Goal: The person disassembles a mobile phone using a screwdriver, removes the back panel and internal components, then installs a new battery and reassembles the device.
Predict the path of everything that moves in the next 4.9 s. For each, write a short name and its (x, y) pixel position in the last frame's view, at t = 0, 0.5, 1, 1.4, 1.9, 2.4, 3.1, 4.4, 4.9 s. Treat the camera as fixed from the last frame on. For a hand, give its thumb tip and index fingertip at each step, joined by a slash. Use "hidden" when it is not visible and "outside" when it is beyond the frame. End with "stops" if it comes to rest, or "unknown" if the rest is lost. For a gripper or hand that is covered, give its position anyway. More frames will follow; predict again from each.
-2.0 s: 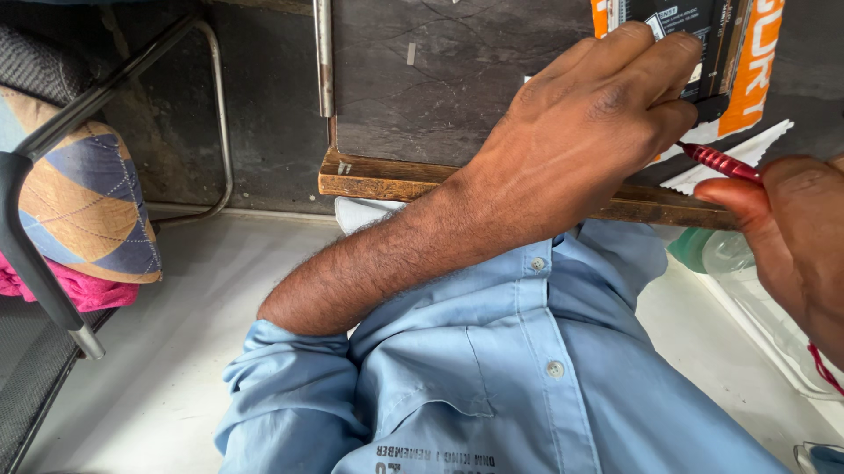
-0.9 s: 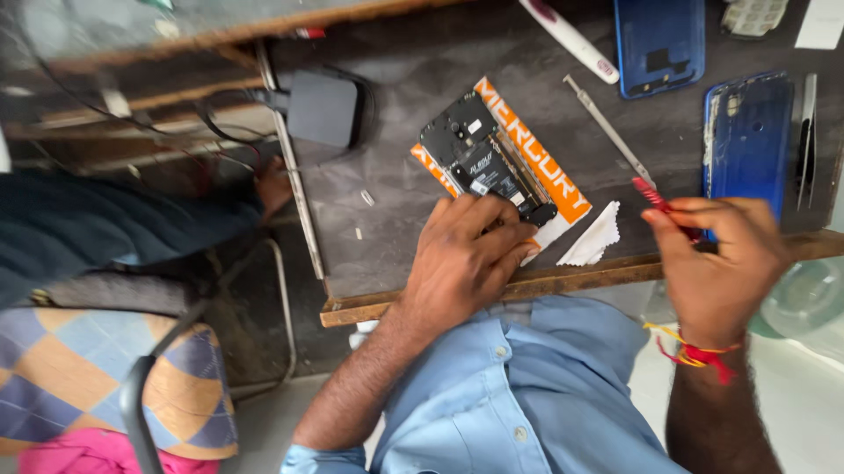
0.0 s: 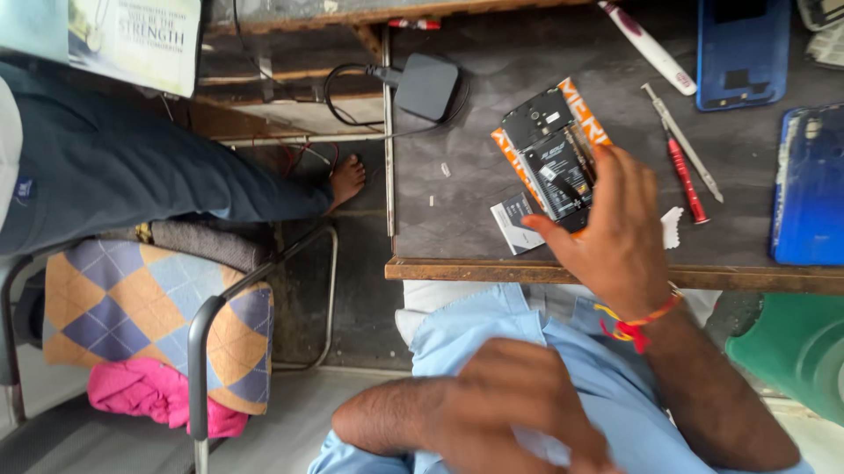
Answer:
black-screen smartphone: (554, 155) (576, 151) (652, 155) (575, 164) (597, 151) stops
blue phone back cover: (742, 50) (742, 50) (742, 50) (742, 50) (742, 50) (759, 67) (741, 130) (666, 168) (811, 166)
left hand: (564, 457)/(562, 446) (517, 238)/(491, 208) (525, 217)/(503, 190) (529, 204)/(506, 153) (539, 183)/(522, 144) (545, 174)/(535, 154) (563, 178)/(559, 156) (655, 193)/(640, 147) (530, 146)/(509, 114)
right hand: (535, 219)/(602, 150) (567, 198)/(621, 128) (724, 168)/(616, 147) (560, 213)/(622, 132) (655, 179)/(698, 138) (765, 130)/(759, 113) (770, 208)/(763, 201) (697, 226)/(708, 207) outside

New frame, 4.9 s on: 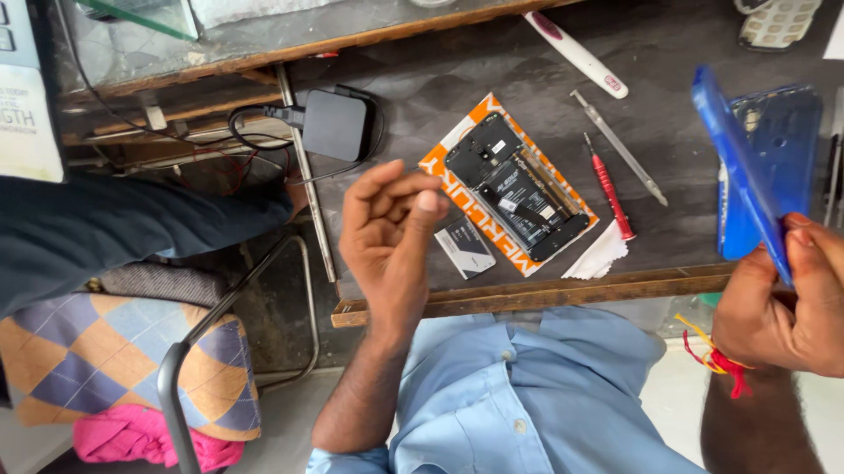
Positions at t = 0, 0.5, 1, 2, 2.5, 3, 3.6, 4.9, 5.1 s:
black-screen smartphone: (516, 187) (516, 187) (516, 187) (516, 187) (516, 187) (522, 181) (531, 208) (547, 235) (561, 240)
blue phone back cover: (742, 174) (717, 163) (554, 232) (489, 244) (515, 185) (520, 178) (529, 207) (546, 240) (559, 245)
left hand: (429, 199)/(400, 165) (420, 201)/(398, 174) (428, 221)/(420, 184) (435, 223)/(420, 183) (469, 160)/(467, 114) (491, 148)/(480, 94) (493, 200)/(478, 139) (459, 238)/(467, 221) (490, 247)/(479, 227)
right hand: (782, 239)/(798, 226) (760, 217)/(765, 205) (596, 294)/(590, 295) (513, 312)/(552, 262) (521, 260)/(572, 193) (518, 255)/(571, 184) (562, 256)/(595, 186) (616, 257)/(619, 234) (641, 255)/(635, 225)

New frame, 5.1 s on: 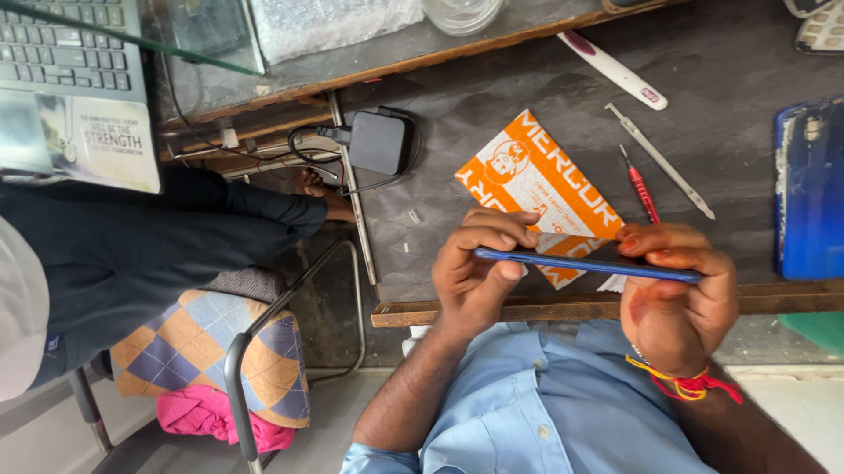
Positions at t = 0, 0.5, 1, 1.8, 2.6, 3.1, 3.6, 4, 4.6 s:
black-screen smartphone: (585, 263) (579, 263) (552, 233) (556, 234) (556, 234) (591, 247) (584, 260) (534, 252) (578, 269)
blue phone back cover: (585, 267) (572, 287) (551, 208) (551, 232) (556, 233) (588, 249) (581, 262) (534, 252) (569, 251)
left hand: (516, 266)/(507, 245) (506, 259)/(498, 198) (514, 252)/(492, 189) (499, 252)/(506, 228) (513, 260)/(524, 232) (556, 262)/(553, 231) (552, 275)/(550, 247) (506, 265)/(501, 242) (516, 289)/(518, 263)
right hand: (666, 283)/(664, 252) (638, 330)/(651, 309) (617, 254)/(626, 206) (605, 242)/(613, 223) (581, 233)/(598, 223) (611, 251)/(635, 221) (591, 257)/(609, 229) (556, 261)/(561, 218) (604, 255)/(615, 216)

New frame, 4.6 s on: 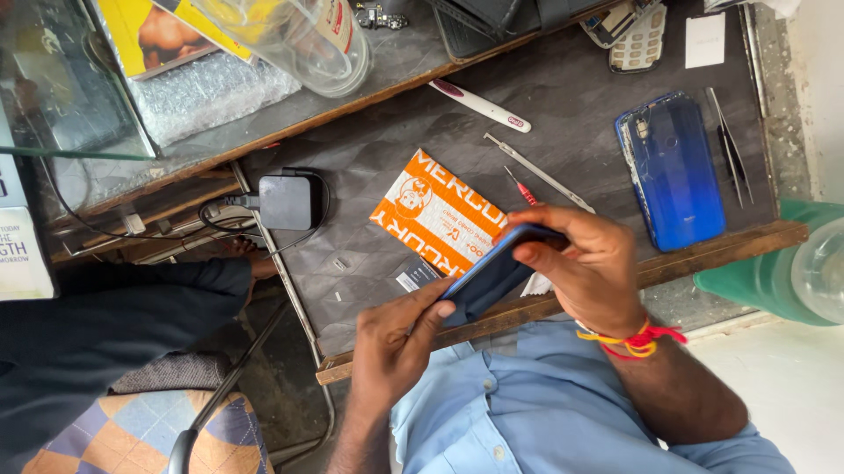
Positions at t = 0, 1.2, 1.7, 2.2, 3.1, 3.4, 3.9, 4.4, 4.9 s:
black-screen smartphone: (501, 274) (448, 251) (643, 152) (669, 108) (564, 59) (559, 52) (551, 56) (550, 48) (550, 48)
blue phone back cover: (488, 259) (406, 211) (598, 172) (633, 121) (523, 80) (517, 72) (511, 75) (511, 63) (511, 63)
orange and white Mercury packet: (448, 217) (448, 217) (436, 197) (466, 213) stops
white and pink toothbrush: (480, 107) (480, 107) (480, 107) (480, 107) (480, 107) (480, 107) (480, 107) (471, 94) (547, 108)
left hand: (451, 306)/(448, 281) (460, 288)/(449, 282) (481, 290)/(468, 247) (398, 299)/(346, 259) (438, 323)/(391, 254) (439, 327)/(398, 256) (446, 324)/(405, 254) (481, 298)/(454, 225) (482, 300)/(464, 236)
right hand: (517, 255)/(516, 220) (500, 298)/(487, 260) (683, 214)/(673, 203) (715, 177)/(713, 184) (557, 128)/(597, 24) (548, 115)/(593, 14) (545, 112)/(583, 27) (494, 131)/(490, 107) (572, 158)/(576, 132)

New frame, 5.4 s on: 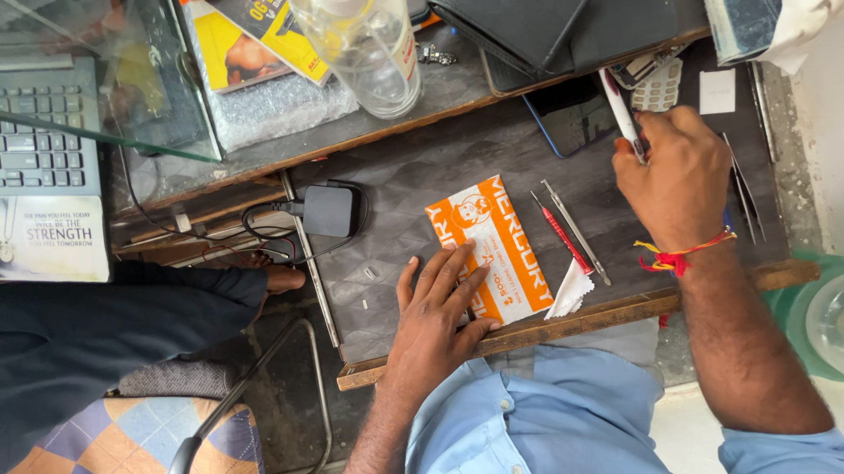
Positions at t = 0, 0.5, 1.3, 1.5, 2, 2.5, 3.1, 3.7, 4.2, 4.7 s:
black-screen smartphone: (571, 113) (561, 115) (493, 256) (442, 246) (455, 255) (454, 256) (466, 194) (479, 174) (458, 183) (476, 154)
blue phone back cover: (542, 125) (527, 114) (437, 216) (370, 184) (477, 233) (479, 229) (411, 108) (430, 89) (402, 99) (419, 77)
white and pink toothbrush: (621, 112) (634, 111) (656, 109) stops
left hand: (498, 329)/(484, 268) (494, 333)/(478, 271) (395, 316)/(461, 232) (327, 244)/(443, 191) (338, 196)/(464, 225) (332, 210)/(457, 210) (331, 183)/(481, 155) (369, 158)/(451, 131) (331, 173)/(461, 141) (375, 161)/(448, 130)
right hand: (621, 147)/(637, 127) (527, 136)/(575, 104) (495, 317)/(524, 225) (508, 320)/(522, 233) (560, 209)/(535, 194) (526, 205)/(518, 197) (489, 227)/(481, 189) (508, 193)/(507, 198) (516, 181)/(519, 191) (542, 176)/(538, 181)

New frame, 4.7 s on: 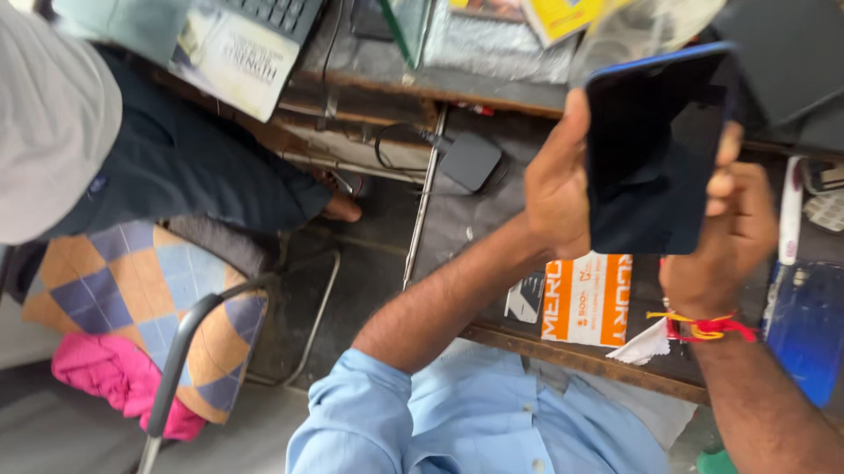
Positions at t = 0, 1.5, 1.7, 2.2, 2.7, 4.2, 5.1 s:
black-screen smartphone: (655, 151) (641, 179) (635, 151) (639, 151) (645, 146) (642, 159) (661, 151)
left hand: (571, 112)/(656, 115) (560, 139)/(589, 136) (554, 110)/(628, 116) (556, 94)/(679, 122) (558, 92)/(691, 117) (572, 99)/(668, 126) (576, 89)/(682, 114)
right hand: (725, 188)/(698, 200) (739, 189)/(698, 201) (740, 185)/(694, 200) (739, 183)/(693, 195) (771, 169)/(715, 181) (746, 192)/(699, 209) (561, 440)/(566, 437)

